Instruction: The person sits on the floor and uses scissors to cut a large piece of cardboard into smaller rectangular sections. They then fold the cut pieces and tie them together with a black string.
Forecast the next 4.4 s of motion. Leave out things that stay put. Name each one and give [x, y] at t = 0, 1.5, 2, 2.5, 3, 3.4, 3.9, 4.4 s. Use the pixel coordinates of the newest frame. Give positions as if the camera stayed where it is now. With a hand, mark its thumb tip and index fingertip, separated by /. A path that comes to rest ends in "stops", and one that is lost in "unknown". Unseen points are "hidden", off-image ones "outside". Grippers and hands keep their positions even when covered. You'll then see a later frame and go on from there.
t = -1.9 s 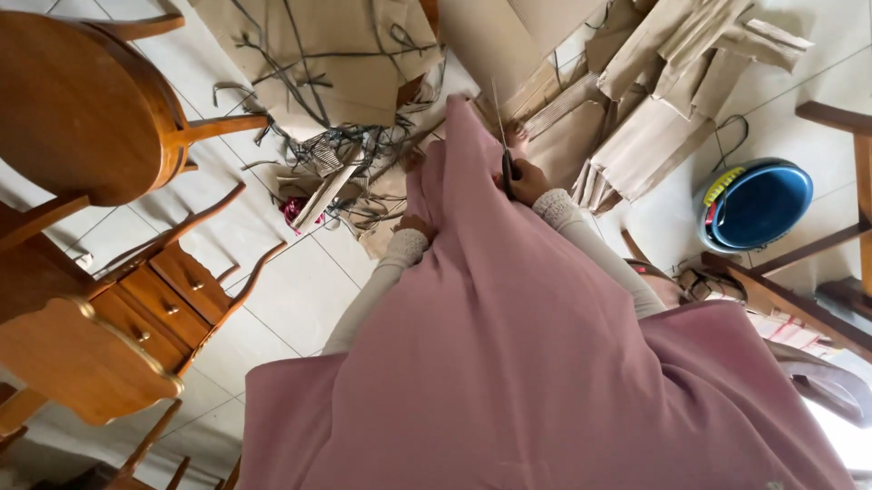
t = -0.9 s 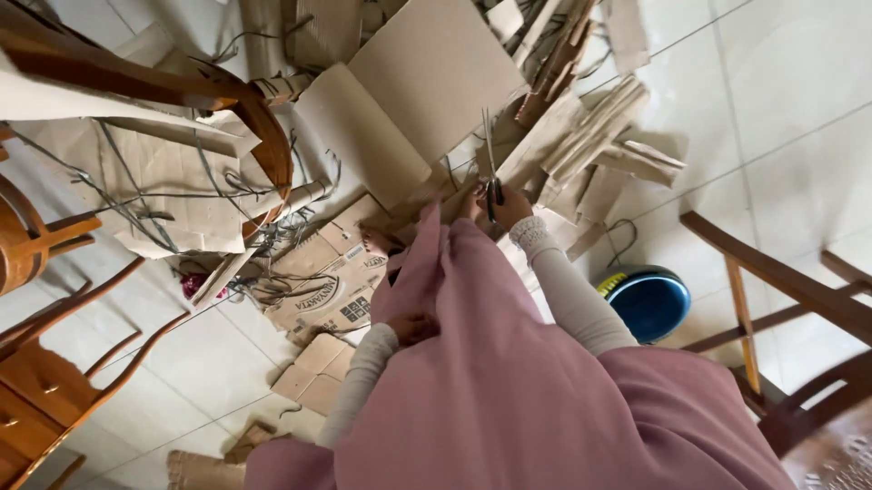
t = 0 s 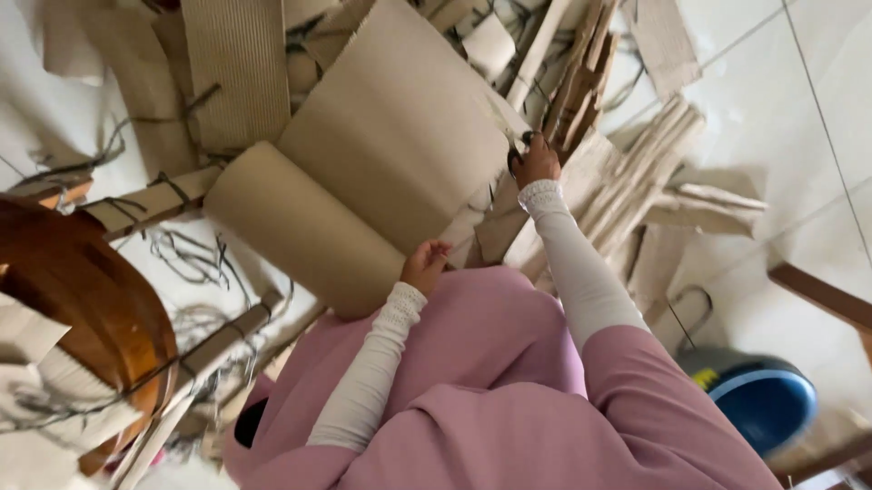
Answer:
black-handled scissors: [512, 140] [448, 177] [385, 168] [381, 193] [368, 217] [349, 325] [354, 367] [399, 333]
roll of brown corrugated cardboard: [347, 197] [328, 201] [333, 196] [351, 197] [340, 234] [326, 300] [344, 287] [360, 263]
left hand: [443, 257]/[448, 246] [335, 289]/[335, 275] [348, 282]/[338, 271] [357, 269]/[341, 247] [328, 304]/[317, 280] [381, 355]/[374, 340] [371, 325]/[370, 326] [377, 306]/[380, 308]
right hand: [516, 161]/[533, 149] [432, 216]/[447, 201] [381, 206]/[398, 174] [381, 226]/[383, 203] [352, 248]/[362, 227] [367, 354]/[357, 320] [390, 389]/[386, 359] [423, 355]/[418, 332]

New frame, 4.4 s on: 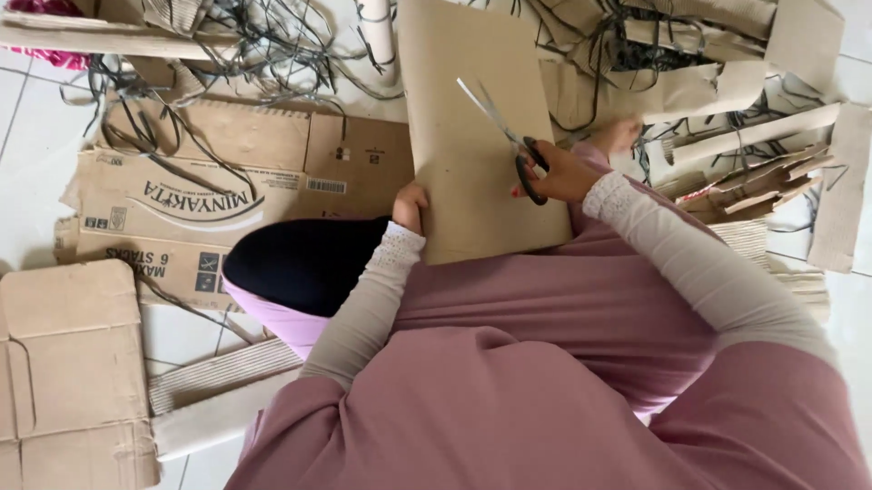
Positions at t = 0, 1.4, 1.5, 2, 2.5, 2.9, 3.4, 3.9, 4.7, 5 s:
black-handled scissors: [519, 147] [548, 152] [543, 149] [423, 186] [488, 221] [466, 234] [513, 173] [533, 170] [489, 295] [492, 276]
roll of brown corrugated cardboard: [477, 129] [454, 173] [430, 177] [327, 218] [354, 194] [332, 217] [367, 203] stops
left hand: [428, 188]/[426, 195] [392, 230]/[389, 238] [338, 244]/[337, 249] [212, 315]/[212, 323] [246, 304]/[247, 309] [225, 333]/[218, 330] [290, 285]/[265, 273] [443, 246]/[473, 250] [346, 271]/[370, 301] [341, 282]/[363, 311]
right hand: [504, 197]/[523, 174] [538, 178]/[557, 161] [535, 174]/[551, 157] [417, 222]/[435, 192] [481, 214]/[503, 210] [458, 234]/[473, 218] [487, 196]/[495, 201] [543, 193]/[507, 212] [523, 313]/[511, 347] [544, 269]/[505, 334]

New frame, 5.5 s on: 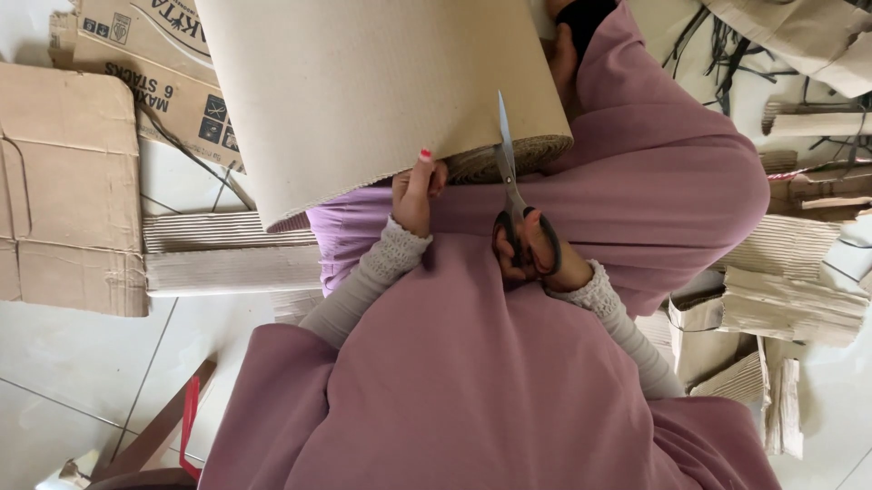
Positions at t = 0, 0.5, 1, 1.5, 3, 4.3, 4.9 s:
black-handled scissors: [514, 197] [513, 175] [502, 174] [498, 142] [471, 91] [453, 41] [440, 18]
roll of brown corrugated cardboard: [388, 88] [385, 87] [378, 86] [371, 76] [353, 75] stops
left hand: [425, 149]/[445, 185] [427, 154]/[438, 197] [425, 159]/[431, 202] [421, 169]/[425, 210] [420, 177]/[421, 215] [431, 182]/[431, 217] [429, 183]/[424, 218]
right hand: [535, 205]/[501, 254] [545, 182]/[504, 237] [529, 178]/[498, 236] [538, 141]/[510, 216] [497, 76]/[485, 158] [458, 15]/[465, 100] [442, 0]/[463, 70]

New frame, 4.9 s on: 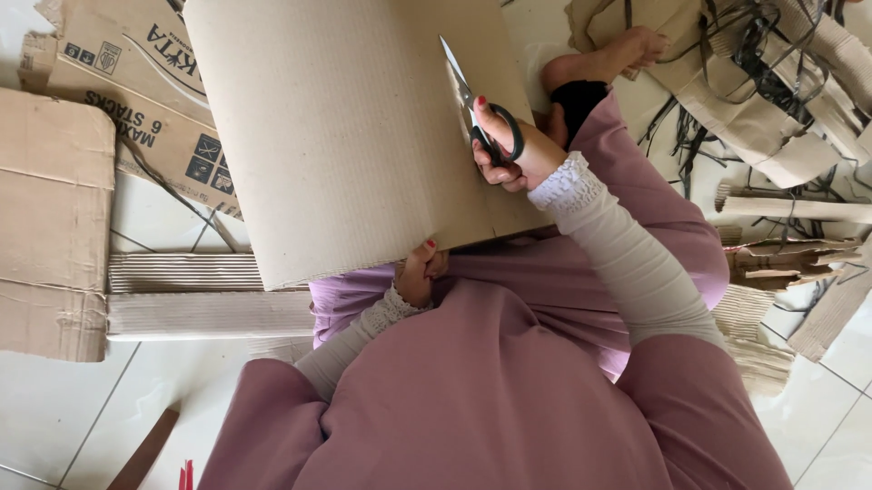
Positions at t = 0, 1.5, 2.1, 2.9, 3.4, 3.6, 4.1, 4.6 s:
black-handled scissors: [470, 106] [458, 72] [448, 58] [440, 49] [433, 37] [430, 32] [430, 18] [427, 8]
right hand: [476, 93]/[485, 152] [456, 44]/[464, 121] [443, 39]/[455, 104] [432, 19]/[449, 95] [422, 12]/[442, 84] [416, 11]/[441, 77] outside/[439, 57] outside/[433, 43]

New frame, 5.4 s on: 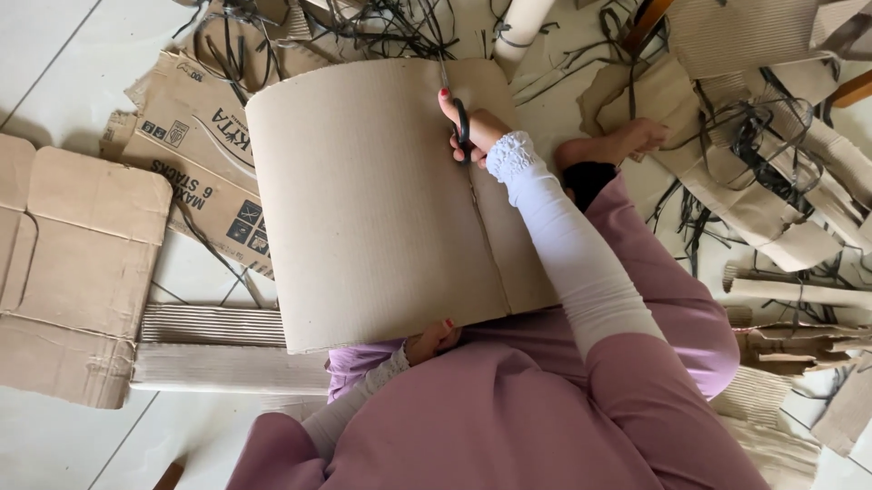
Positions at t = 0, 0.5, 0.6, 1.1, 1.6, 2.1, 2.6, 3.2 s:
black-handled scissors: [452, 106] [454, 104] [456, 102] [457, 97] [458, 111] [482, 179] [518, 223] [510, 247]
roll of brown corrugated cardboard: [395, 201] [384, 214] [385, 215] [384, 214] [389, 224] [551, 222] stops
left hand: [455, 318]/[449, 343] [449, 302]/[444, 316] [447, 298]/[442, 312] [416, 308]/[407, 321] [453, 303]/[441, 313] [454, 306]/[442, 316] [450, 302]/[441, 306] [462, 308]/[449, 335]
right hand: [434, 91]/[454, 146] [438, 104]/[455, 141] [439, 106]/[454, 140] [440, 103]/[457, 138] [438, 109]/[459, 147] [469, 198]/[490, 229] [503, 237]/[522, 263] [494, 266]/[525, 283]

